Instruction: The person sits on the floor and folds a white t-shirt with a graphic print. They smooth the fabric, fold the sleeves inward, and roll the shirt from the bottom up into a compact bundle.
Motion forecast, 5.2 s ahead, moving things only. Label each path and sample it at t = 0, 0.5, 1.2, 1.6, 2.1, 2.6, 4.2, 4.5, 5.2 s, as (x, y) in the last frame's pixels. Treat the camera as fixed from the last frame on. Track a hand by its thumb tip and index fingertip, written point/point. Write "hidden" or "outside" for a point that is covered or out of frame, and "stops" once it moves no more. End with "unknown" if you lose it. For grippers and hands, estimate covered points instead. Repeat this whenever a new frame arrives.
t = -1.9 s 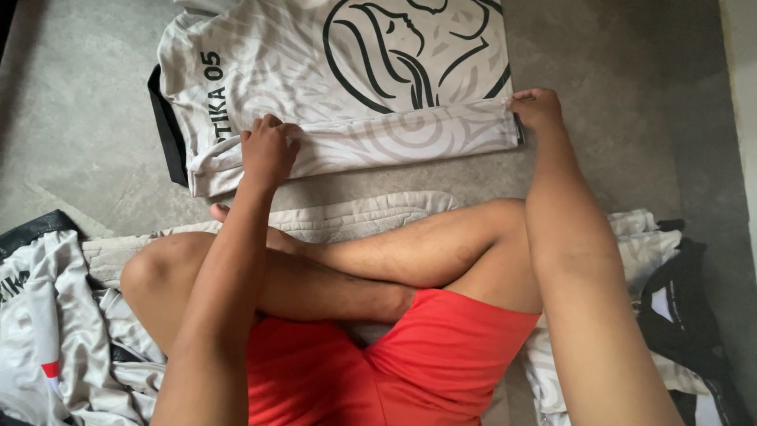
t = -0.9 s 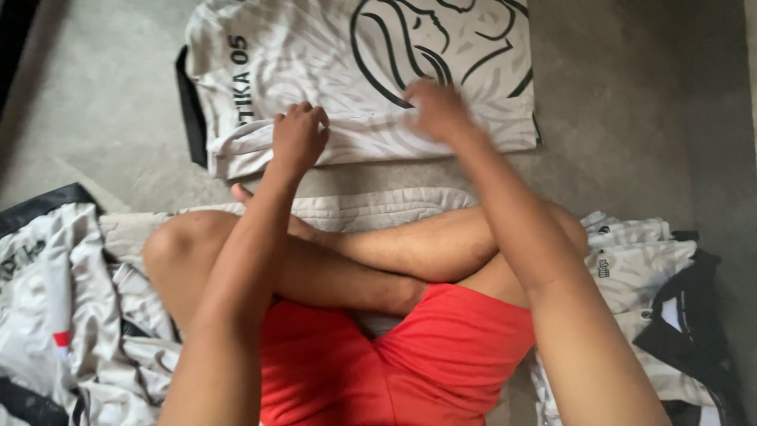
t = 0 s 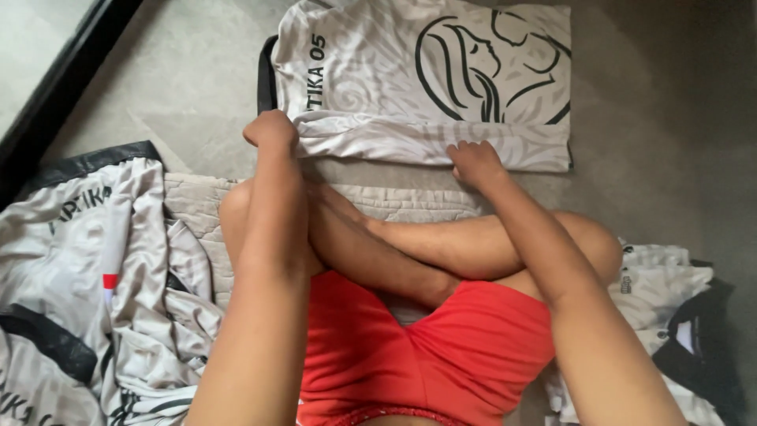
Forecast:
white long-sleeved shirt with black graphic print: (422, 83) (422, 80) (421, 82) (422, 82) (422, 83) (422, 80) (406, 63) (408, 63) (403, 73)
left hand: (286, 132)/(276, 129) (291, 107)/(284, 101) (370, 154)/(358, 144) (370, 150)/(356, 138) (370, 153)/(355, 138) (370, 145)/(357, 134) (364, 46)/(345, 19) (364, 49)/(346, 21) (365, 55)/(346, 38)
right hand: (457, 166)/(454, 152) (458, 166)/(454, 154) (456, 180)/(452, 167) stops

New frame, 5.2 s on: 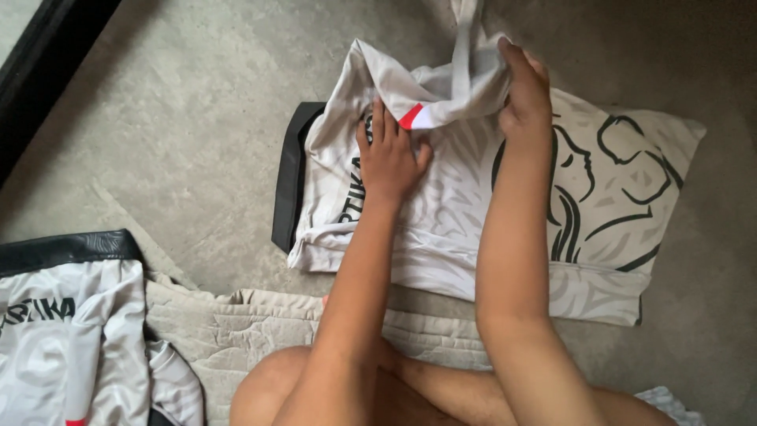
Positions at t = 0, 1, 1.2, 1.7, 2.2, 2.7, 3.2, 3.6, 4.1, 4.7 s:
white long-sleeved shirt with black graphic print: (475, 192) (483, 192) (489, 189) (488, 181) (495, 175) (487, 183) (486, 202) (492, 223) (504, 246) (500, 272)
left hand: (426, 143)/(402, 111) (419, 145)/(404, 112) (425, 140)/(409, 108) (432, 124)/(417, 90) (413, 97)/(396, 51) (401, 88)/(386, 53) (433, 226)/(412, 228) (448, 266)/(425, 247) (431, 277)/(417, 258) (428, 300)/(387, 261)
right hand: (513, 41)/(501, 42) (505, 125)/(493, 122) (480, 117)/(476, 101) (456, 120)/(474, 74) (471, 112)/(489, 73) (571, 210)/(534, 209) (428, 253)/(460, 226) (402, 323)/(417, 303) (477, 322)/(490, 293) (470, 371)/(476, 358)

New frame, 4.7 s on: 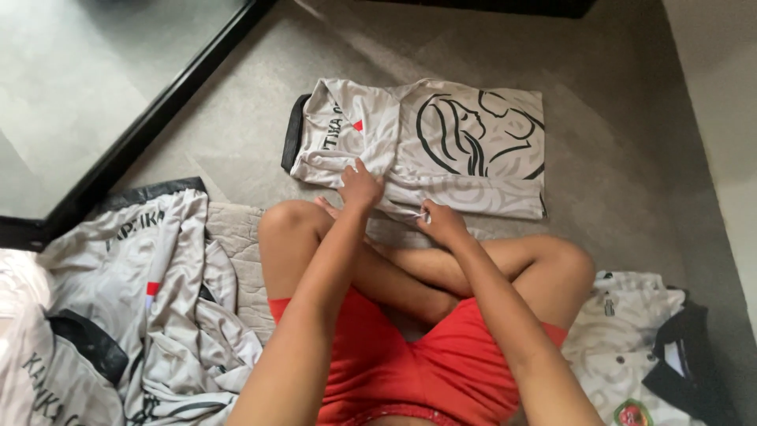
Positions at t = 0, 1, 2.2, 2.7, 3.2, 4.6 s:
left hand: (383, 175)/(356, 161) (398, 199)/(390, 196) (384, 154)/(375, 157) (375, 151)/(366, 158) (367, 159)/(360, 162) (376, 138)/(366, 129)
right hand: (418, 220)/(423, 215) (386, 222)/(393, 222) (414, 199)/(404, 208) (418, 193)/(411, 189) (407, 189)/(411, 188) (399, 200)/(405, 193)

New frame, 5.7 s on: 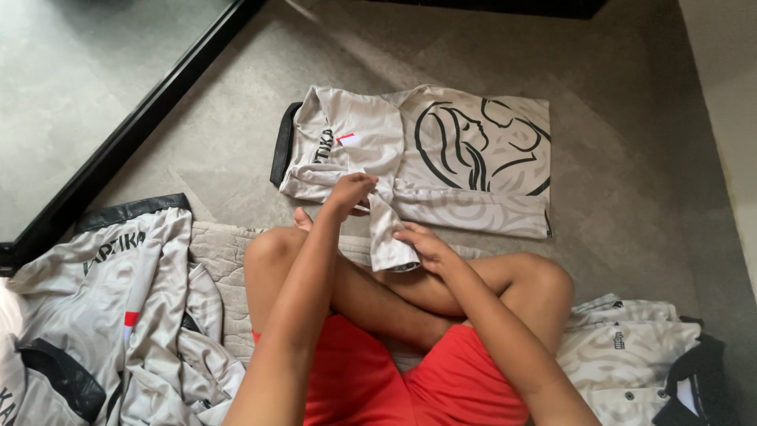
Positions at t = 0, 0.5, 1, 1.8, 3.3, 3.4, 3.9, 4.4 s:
white long-sleeved shirt with black graphic print: (414, 156) (413, 156) (414, 155) (416, 155) (413, 147) (414, 146) (417, 141) (414, 136)
left hand: (373, 184)/(374, 181) (379, 186)/(376, 183) (377, 188)/(382, 181) (368, 200)/(358, 200) (358, 118)/(352, 104) (361, 110)/(354, 94) (332, 86)/(334, 74) (338, 80)/(338, 67)
right hand: (390, 234)/(393, 223) (427, 212)/(413, 195) (409, 235)/(404, 203) (394, 248)/(392, 236) (414, 128)/(421, 113) (412, 119)/(418, 105) (406, 99)/(399, 85) (397, 81)/(397, 83)

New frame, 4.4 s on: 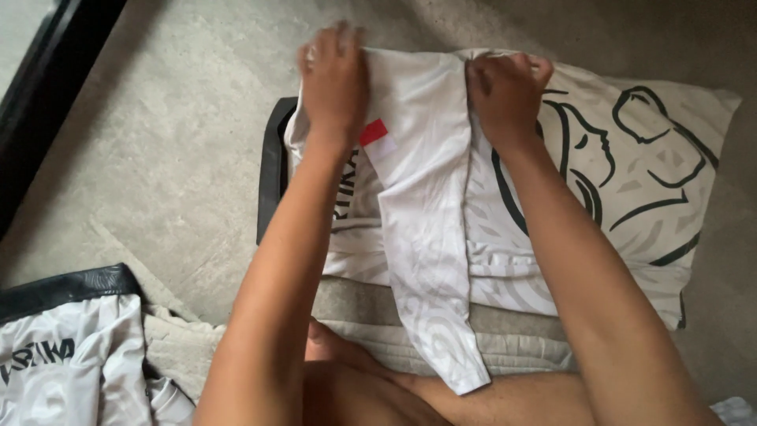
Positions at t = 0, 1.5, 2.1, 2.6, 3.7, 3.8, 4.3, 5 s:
white long-sleeved shirt with black graphic print: (491, 180) (501, 209) (512, 266) (507, 228) (513, 278) (513, 278) (515, 272) (524, 231)
left hand: (359, 62)/(359, 36) (411, 273)/(377, 270) (431, 319)/(416, 303) (428, 313)/(418, 313) (458, 345)/(458, 308) (459, 344)/(456, 306) (473, 356)/(460, 318) (502, 284)/(492, 272)
right hand: (472, 71)/(469, 73) (452, 327)/(458, 319) (459, 395)/(455, 366) (475, 335)/(479, 305) (472, 393)/(492, 334) (467, 406)/(507, 338) (483, 364)/(483, 356) (565, 278)/(554, 259)

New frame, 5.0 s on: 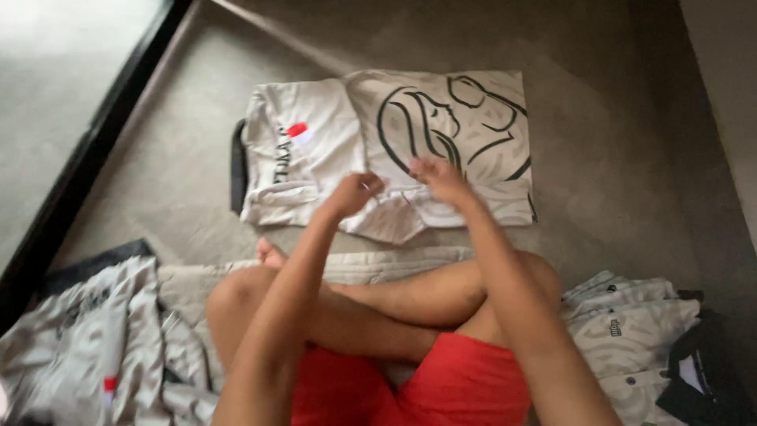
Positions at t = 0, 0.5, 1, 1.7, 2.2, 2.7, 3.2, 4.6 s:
white long-sleeved shirt with black graphic print: (384, 148) (387, 143) (383, 141) (384, 149) (380, 161) (381, 164) (380, 162) (385, 135)
left hand: (380, 183)/(380, 184) (357, 70)/(359, 62) (350, 79)/(353, 57) (357, 218)/(355, 202) (356, 228)/(357, 216) (362, 229)/(366, 217) (370, 226)/(369, 222) (351, 152)/(347, 153)
right hand: (413, 168)/(414, 167) (520, 79)/(526, 64) (501, 78)/(510, 62) (405, 217)/(410, 205) (395, 224)/(401, 219) (392, 227)/(390, 210) (389, 227)/(384, 216) (460, 124)/(465, 131)

